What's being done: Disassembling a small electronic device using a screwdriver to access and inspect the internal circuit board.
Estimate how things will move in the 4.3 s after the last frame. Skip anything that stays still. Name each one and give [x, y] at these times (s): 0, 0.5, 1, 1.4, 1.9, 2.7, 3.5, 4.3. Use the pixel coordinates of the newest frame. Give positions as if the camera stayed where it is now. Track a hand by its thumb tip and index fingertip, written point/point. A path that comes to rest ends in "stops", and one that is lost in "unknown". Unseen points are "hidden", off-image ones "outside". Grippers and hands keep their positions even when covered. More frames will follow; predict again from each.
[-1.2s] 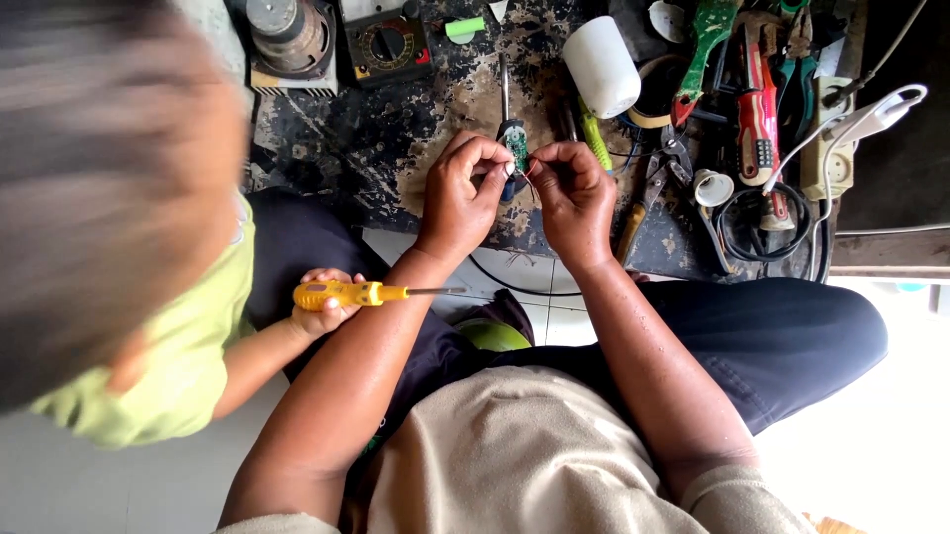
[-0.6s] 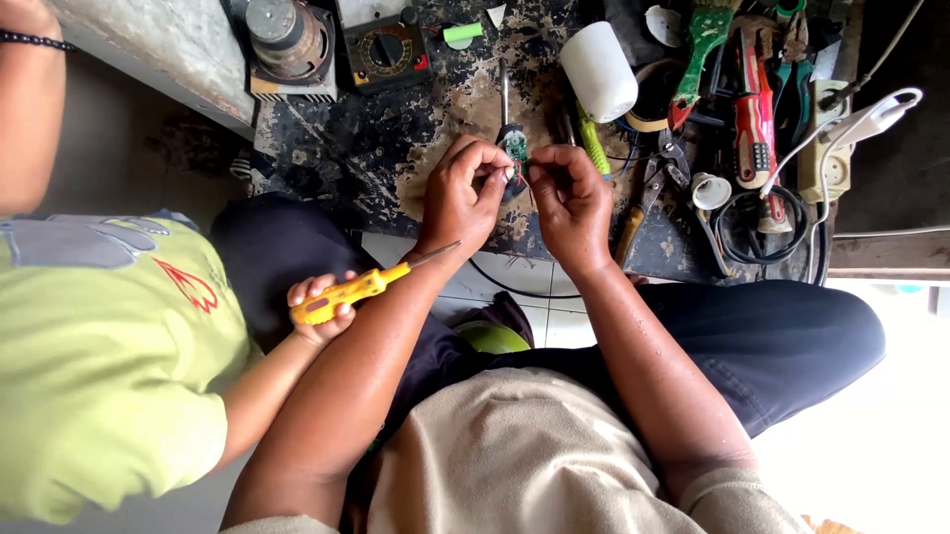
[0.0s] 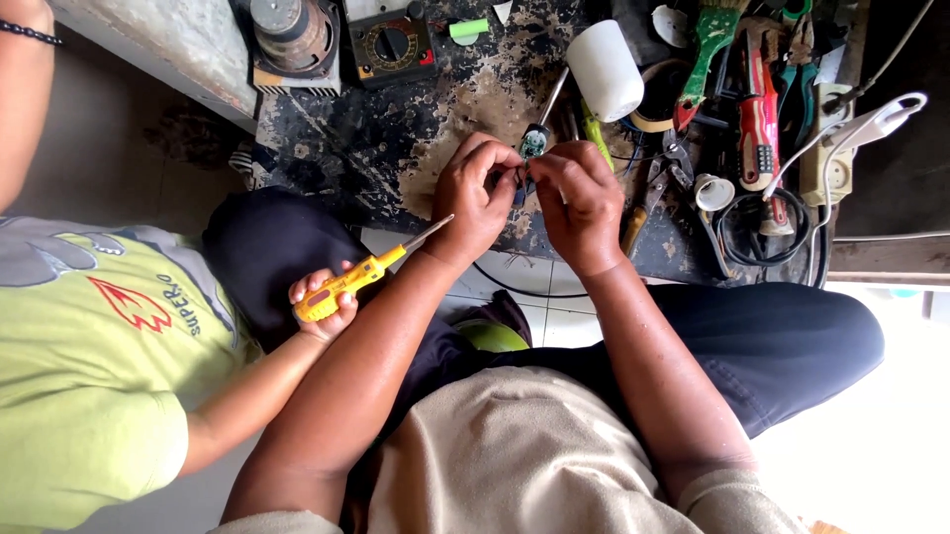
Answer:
thin wires with small white connector: [522, 172] [524, 178] [511, 201] [536, 201] hidden hidden [545, 170] [533, 176]
left hand: [510, 172]/[516, 167] [516, 174]/[520, 170] [501, 196]/[503, 196] [529, 193]/[535, 191] [537, 201]/[578, 192] [551, 215]/[562, 218] [513, 180]/[519, 179] [507, 166]/[516, 170]
right hand: [541, 165]/[529, 166] [537, 175]/[518, 166] [515, 210]/[517, 193] [528, 212]/[544, 193] [563, 192]/[568, 195] [557, 191]/[563, 201] [558, 174]/[562, 170] [547, 170]/[550, 170]

